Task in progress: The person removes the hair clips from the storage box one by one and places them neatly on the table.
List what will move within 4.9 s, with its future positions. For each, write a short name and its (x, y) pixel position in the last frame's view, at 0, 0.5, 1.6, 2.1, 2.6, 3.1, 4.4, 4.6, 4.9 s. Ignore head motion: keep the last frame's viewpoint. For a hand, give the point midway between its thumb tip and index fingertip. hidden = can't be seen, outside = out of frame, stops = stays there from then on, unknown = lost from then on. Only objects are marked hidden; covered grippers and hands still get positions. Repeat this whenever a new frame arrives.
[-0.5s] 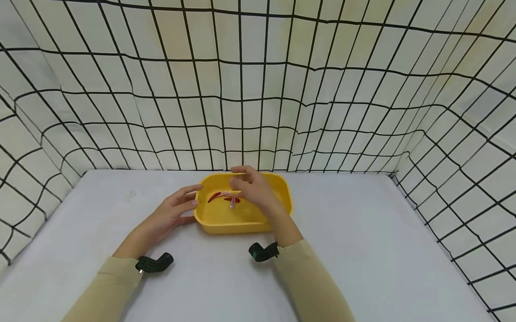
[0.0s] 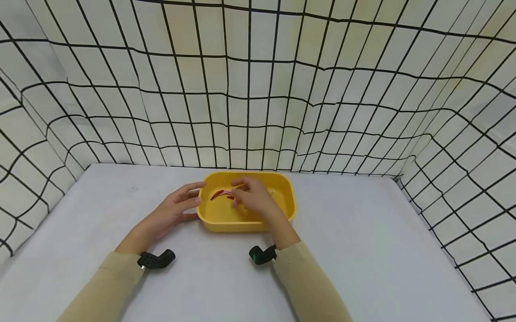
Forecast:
pink hair clip: hidden hidden hidden hidden (261, 174) (271, 173) (294, 170) (297, 170) (299, 170)
right hand: (221, 188) (225, 203) (229, 200) (228, 186) (247, 174) (260, 167) (285, 162) (288, 162) (290, 163)

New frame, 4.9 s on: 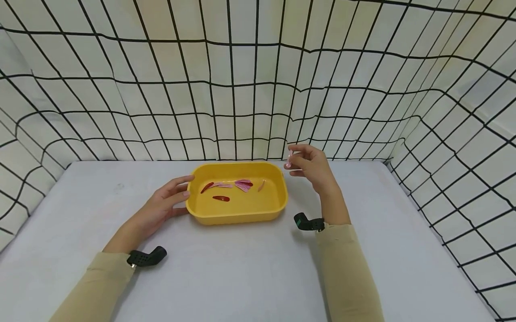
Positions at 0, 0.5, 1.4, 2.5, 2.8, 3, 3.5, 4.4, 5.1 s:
pink hair clip: (289, 160) (293, 162) (289, 175) (290, 181) stops
right hand: (279, 153) (283, 156) (278, 169) (280, 176) (278, 166) (276, 161) (257, 163) (214, 179) (209, 187)

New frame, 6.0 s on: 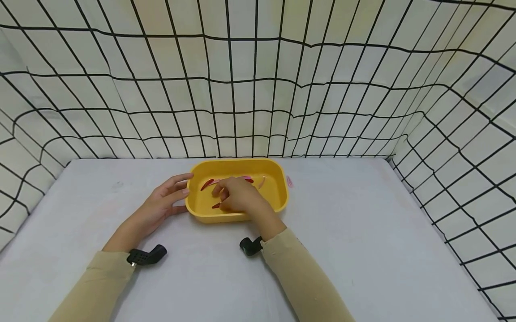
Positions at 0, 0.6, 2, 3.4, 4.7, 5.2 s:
dark red hair clip: (218, 205) (213, 189) (272, 162) (292, 157) (298, 174) (298, 179)
right hand: (207, 201) (204, 191) (260, 160) (280, 153) (287, 169) (288, 175)

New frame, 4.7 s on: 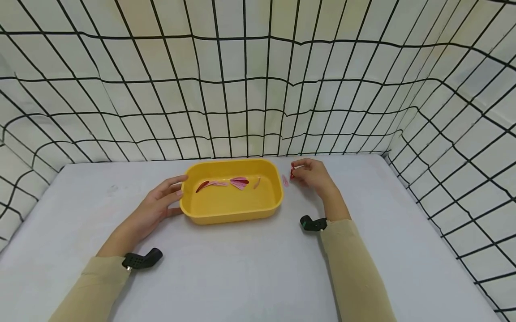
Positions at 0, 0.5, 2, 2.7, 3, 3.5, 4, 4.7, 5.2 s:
pink hair clip: (237, 185) (237, 185) (237, 185) (237, 185) (237, 185) (235, 184) (235, 194) (231, 198) (232, 186)
right hand: (282, 168) (283, 175) (258, 159) (236, 157) (225, 159) (226, 175) (224, 184) (223, 197) (223, 187)

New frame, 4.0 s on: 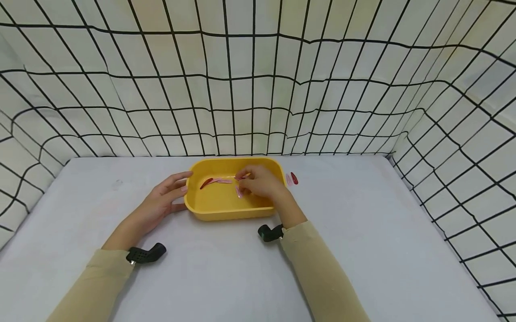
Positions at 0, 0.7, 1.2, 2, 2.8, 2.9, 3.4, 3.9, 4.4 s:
pink hair clip: (239, 191) (236, 196) (237, 184) (242, 163) (246, 159) (246, 159) (250, 160) (251, 158) (279, 163)
right hand: (228, 181) (227, 195) (227, 185) (234, 162) (235, 159) (235, 159) (241, 157) (240, 156) (269, 160)

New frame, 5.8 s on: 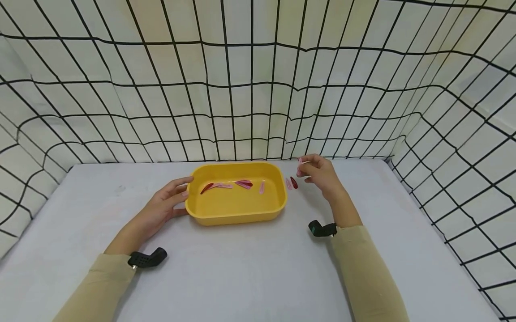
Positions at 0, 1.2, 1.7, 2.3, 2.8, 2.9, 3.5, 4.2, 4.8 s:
pink hair clip: (300, 166) (302, 179) (303, 182) stops
right hand: (289, 163) (292, 177) (293, 178) (291, 174) (282, 167) (280, 166) (260, 165) (238, 165) (230, 176)

